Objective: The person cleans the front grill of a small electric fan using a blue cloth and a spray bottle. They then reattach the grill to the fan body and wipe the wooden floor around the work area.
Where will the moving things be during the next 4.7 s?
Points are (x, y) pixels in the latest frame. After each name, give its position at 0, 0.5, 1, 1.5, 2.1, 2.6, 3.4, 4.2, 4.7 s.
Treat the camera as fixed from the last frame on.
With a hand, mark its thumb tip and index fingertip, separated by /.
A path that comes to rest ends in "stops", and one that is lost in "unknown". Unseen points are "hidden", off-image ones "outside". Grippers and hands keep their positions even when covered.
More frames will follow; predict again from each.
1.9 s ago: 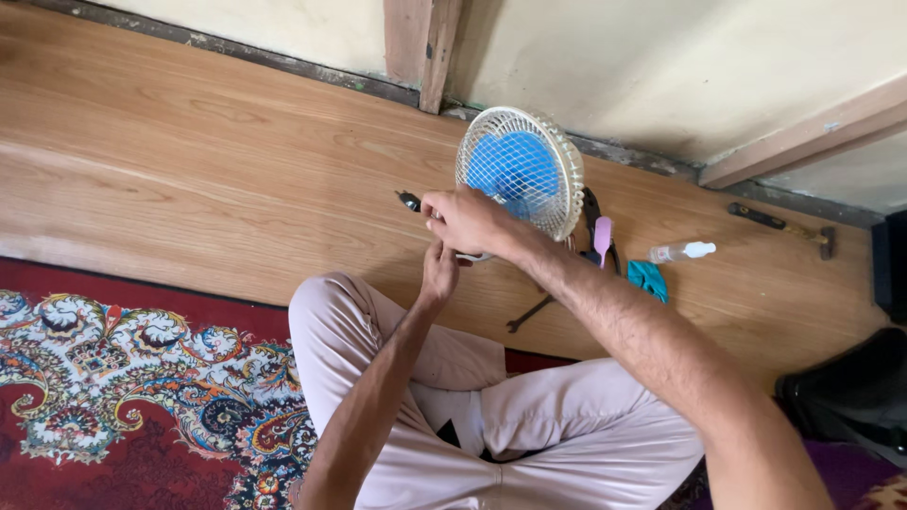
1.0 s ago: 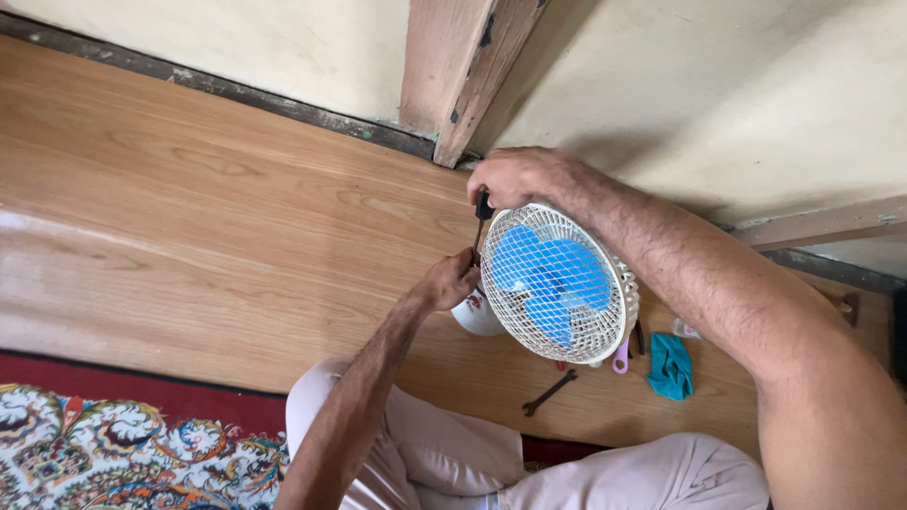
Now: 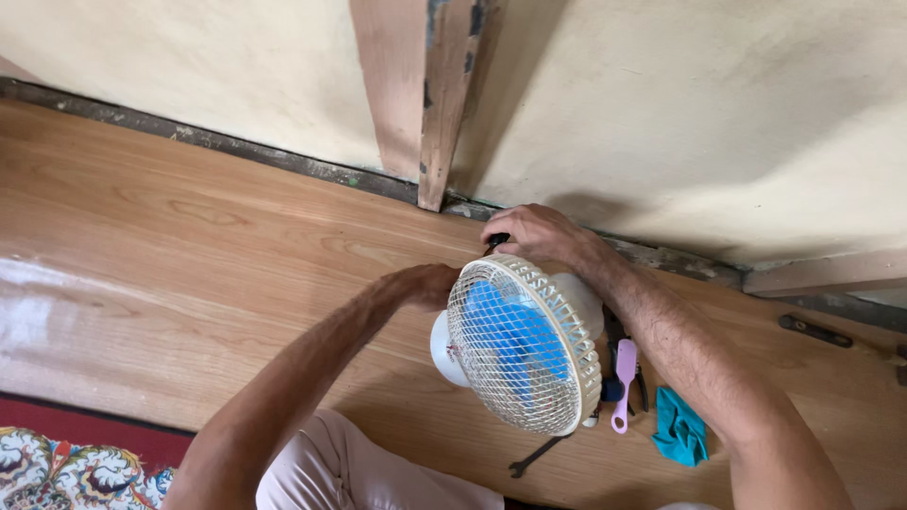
black power plug with cord: (496, 241) (556, 253) (587, 279) (601, 293) (578, 322) (561, 344) (535, 330) (526, 328) (543, 345)
left hand: (475, 305)/(479, 284) (462, 294)/(468, 267) (539, 261)/(537, 260) (557, 286)/(551, 274) (593, 356)/(593, 333) (516, 356)/(514, 351) (491, 325)/(495, 324) (481, 312)/(468, 305) (480, 325)/(475, 320)
right hand: (495, 257)/(485, 241) (538, 260)/(532, 252) (561, 281)/(556, 271) (564, 293)/(560, 281) (551, 324)/(550, 330) (545, 315)/(532, 314) (533, 314)/(527, 306) (531, 309)/(536, 315) (518, 313)/(535, 312)

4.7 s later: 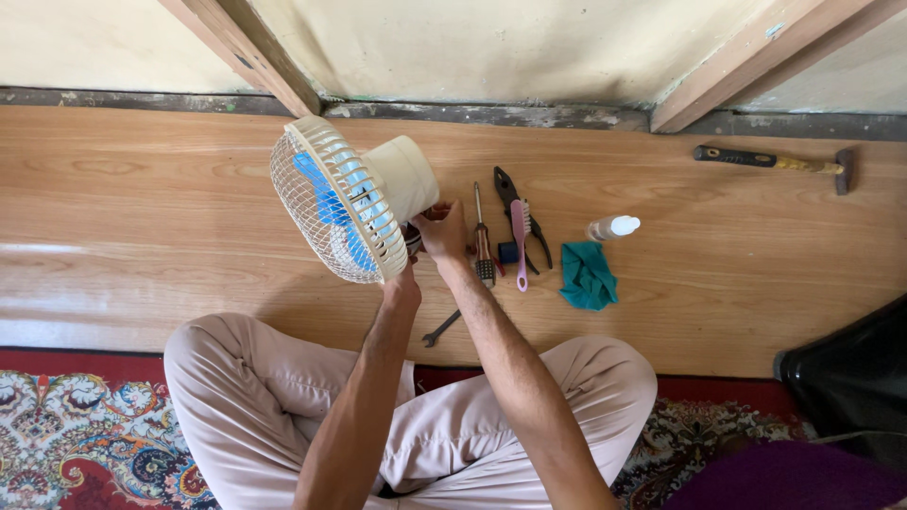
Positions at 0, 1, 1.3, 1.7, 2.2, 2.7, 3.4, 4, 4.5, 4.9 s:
small white fan with blue blades: (351, 200) (352, 200) (350, 198) (352, 195) (349, 185) (345, 197) (335, 204) (320, 197) (232, 164) (211, 145)
black power plug with cord: (412, 234) (412, 232) (414, 225) (294, 165) stops
left hand: (392, 234)/(391, 231) (406, 256)/(396, 240) (395, 262)/(378, 239) (401, 255)/(387, 233) (389, 266)/(376, 268) (283, 202)/(265, 178) (322, 191)/(278, 131) (312, 201)/(241, 139) (197, 172)/(118, 112) (160, 155)/(78, 107)
right hand: (407, 213)/(431, 209) (418, 214)/(431, 206) (432, 216)/(433, 213) (433, 233)/(430, 228) (453, 234)/(452, 229) (402, 243)/(433, 189) (340, 277)/(377, 175) (322, 257)/(355, 169) (250, 214)/(248, 108) (221, 196)/(206, 88)

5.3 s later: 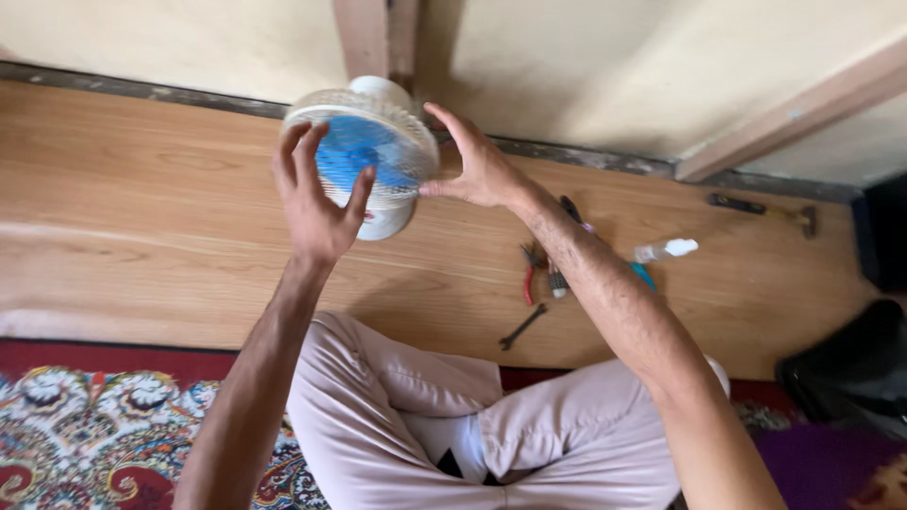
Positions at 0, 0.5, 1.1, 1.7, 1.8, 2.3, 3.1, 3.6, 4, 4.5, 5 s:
screwdriver with red and black handle: (556, 273) (556, 273) (540, 258) (542, 250) (541, 249) (518, 246) (494, 258) (483, 259) (473, 264) (469, 270) (459, 278)
red-handled needle-nose pliers: (531, 273) (531, 273) (517, 257) (526, 252) (527, 251) (520, 270) (503, 284) (493, 286) (486, 288) (486, 293) (486, 317)
large black pliers: (572, 214) (572, 214) (572, 214) (570, 236) (567, 237) (563, 237) (558, 238) (524, 222) (513, 230) (529, 204) (475, 230)
pink plastic brush: (587, 229) (587, 229) (563, 259) (560, 254) (559, 253) (557, 252) (539, 249) (537, 241) (581, 257) (551, 257) (496, 307)
roll of dark blue tape: (579, 269) (579, 269) (579, 269) (579, 269) (579, 269) (579, 269) (558, 261) (557, 263) (556, 265) (555, 269) (500, 308)
left hand: (373, 171)/(322, 127) (499, 282)/(487, 273) (548, 284)/(511, 253) (544, 282)/(520, 247) (544, 282)/(520, 245) (521, 264)/(501, 250) (505, 282)/(498, 258) (496, 286)/(487, 259) (487, 285)/(480, 260) (483, 287)/(473, 261) (482, 287)/(464, 265)
right hand: (425, 192)/(433, 102) (563, 254)/(570, 247) (557, 262)/(567, 263) (552, 263)/(567, 265) (552, 264)/(567, 265) (552, 275)/(577, 244) (553, 259)/(577, 251) (527, 243)/(548, 229) (530, 247)/(540, 230) (531, 238)/(545, 224) (479, 268)/(478, 265)

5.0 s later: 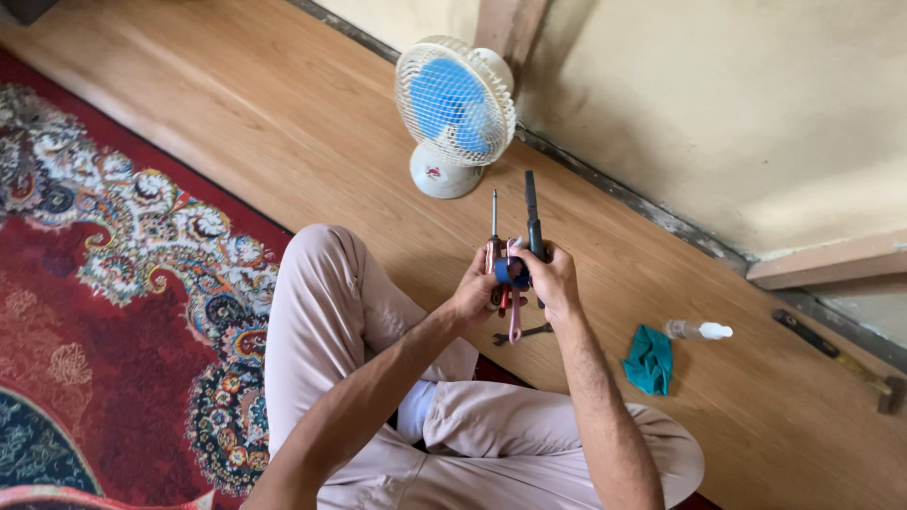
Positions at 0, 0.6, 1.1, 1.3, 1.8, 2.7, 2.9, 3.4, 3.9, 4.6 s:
small white fan with blue blades: (455, 109) (455, 109) (455, 109) (455, 109) (455, 109) (469, 120) (460, 110) (407, 48) (369, 24) (370, 52)
screwdriver with red and black handle: (493, 248) (379, 218) (299, 142) (300, 128) (311, 134) (325, 102) (317, 98) (302, 123) (305, 114) (303, 103)
red-handled needle-nose pliers: (503, 295) (419, 251) (345, 196) (342, 189) (346, 190) (362, 164) (357, 158) hidden hidden (340, 162)
large black pliers: (534, 227) (484, 245) (391, 171) (381, 155) (378, 152) (383, 170) stops
pink plastic brush: (514, 286) (434, 257) (359, 196) (351, 190) (353, 200) (371, 168) (363, 165) (338, 167) (342, 171) (346, 171)
roll of dark blue tape: (510, 271) (438, 250) (366, 184) (363, 179) (367, 190) (390, 161) (381, 159) (343, 182) (351, 176) (361, 161)
left hand: (513, 268)/(506, 246) (436, 250)/(426, 218) (361, 188)/(345, 168) (357, 183)/(339, 165) (364, 194)/(342, 170) (389, 167)/(365, 130) (379, 164)/(355, 125) (347, 183)/(325, 143) (354, 177)/(335, 148) (358, 166)/(342, 149)
right hand: (517, 250)/(518, 250) (479, 267)/(488, 276) (387, 204)/(409, 194) (381, 184)/(401, 170) (380, 187)/(398, 164) (469, 168)/(528, 119) (456, 152)/(513, 109) (403, 86)/(458, 42) (360, 56)/(409, 8) (377, 152)/(406, 126)

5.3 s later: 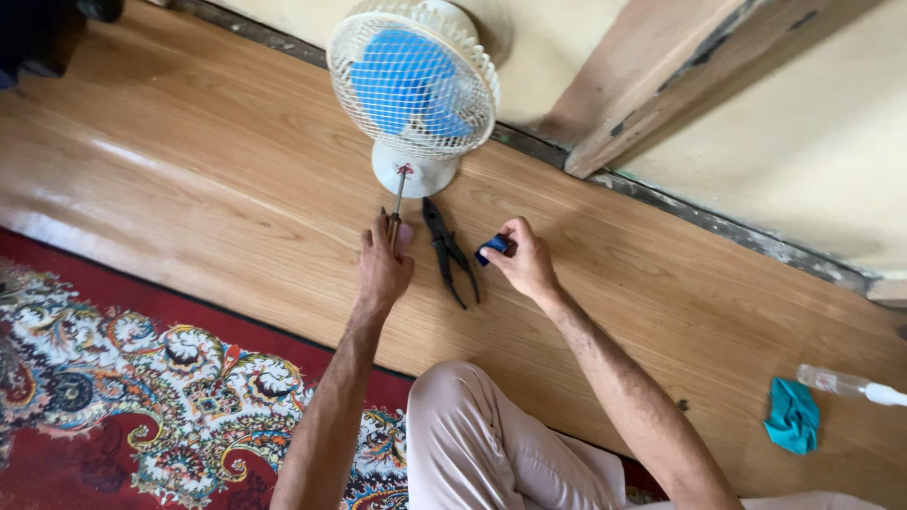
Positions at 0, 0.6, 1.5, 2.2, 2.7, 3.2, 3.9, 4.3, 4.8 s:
screwdriver with red and black handle: (394, 224) (366, 179) stops
red-handled needle-nose pliers: (383, 224) (392, 251) stops
pink plastic brush: (402, 238) (397, 276) stops
roll of dark blue tape: (493, 249) (567, 277) hidden hidden (562, 305) (535, 274) (499, 255) (503, 259) (485, 256)
small dark wrench: (682, 405) (682, 405) (682, 405) (652, 362) (599, 302) (570, 272) (530, 247) (533, 248) (512, 241)
teal blue cloth: (791, 415) (791, 415) (786, 390) (666, 415) (678, 309) (546, 375) (532, 324) (556, 260) (520, 206)
left hand: (405, 259)/(381, 213) (475, 273)/(456, 228) (649, 425)/(641, 396) (626, 364)/(614, 349) (571, 304)/(566, 303) (549, 272)/(545, 271) (515, 251)/(513, 252) (518, 252)/(515, 253) (498, 243)/(501, 251)
right hand: (485, 250)/(502, 234) (562, 280)/(577, 266) (743, 403)/(779, 383) (671, 437)/(664, 418) (679, 316)/(674, 311) (561, 400)/(540, 389) (546, 336)/(541, 331) (562, 266)/(555, 277) (524, 223)/(523, 205)

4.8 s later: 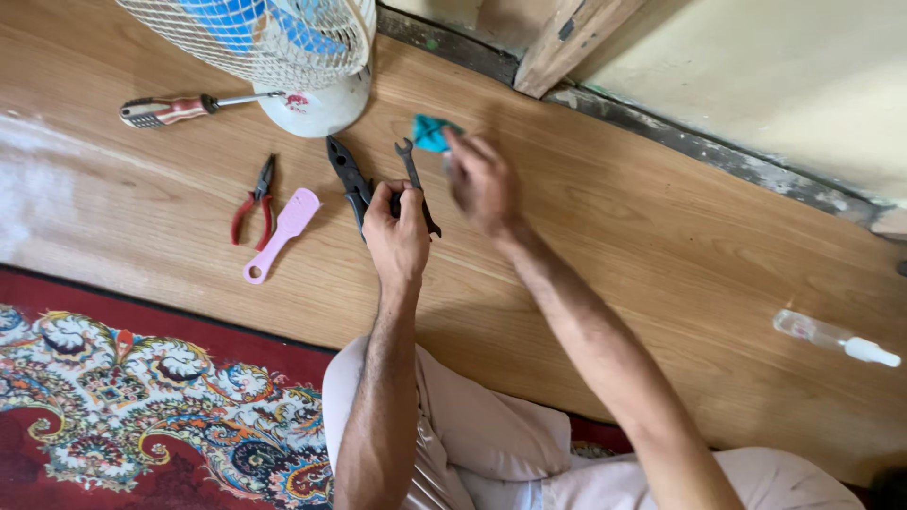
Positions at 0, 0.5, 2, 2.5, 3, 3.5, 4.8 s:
roll of dark blue tape: (395, 204) (411, 209) (496, 257) (499, 262) (500, 257) (502, 260) hidden
small dark wrench: (417, 187) (431, 196) (517, 253) (521, 258) (521, 252) (524, 257) (567, 312)
teal blue cloth: (434, 135) (496, 120) (624, 163) (550, 132) (596, 225) (690, 153) (646, 267)
left hand: (410, 186)/(417, 194) (426, 195)/(432, 201) (511, 252)/(511, 257) (517, 255)/(516, 261) (517, 252)/(515, 253) (519, 256)/(516, 258) (563, 310)/(557, 310)
right hand: (449, 154)/(446, 130) (496, 144)/(501, 120) (635, 180)/(628, 156) (553, 151)/(544, 129) (608, 260)/(597, 234) (704, 165)/(703, 141) (639, 283)/(656, 272)

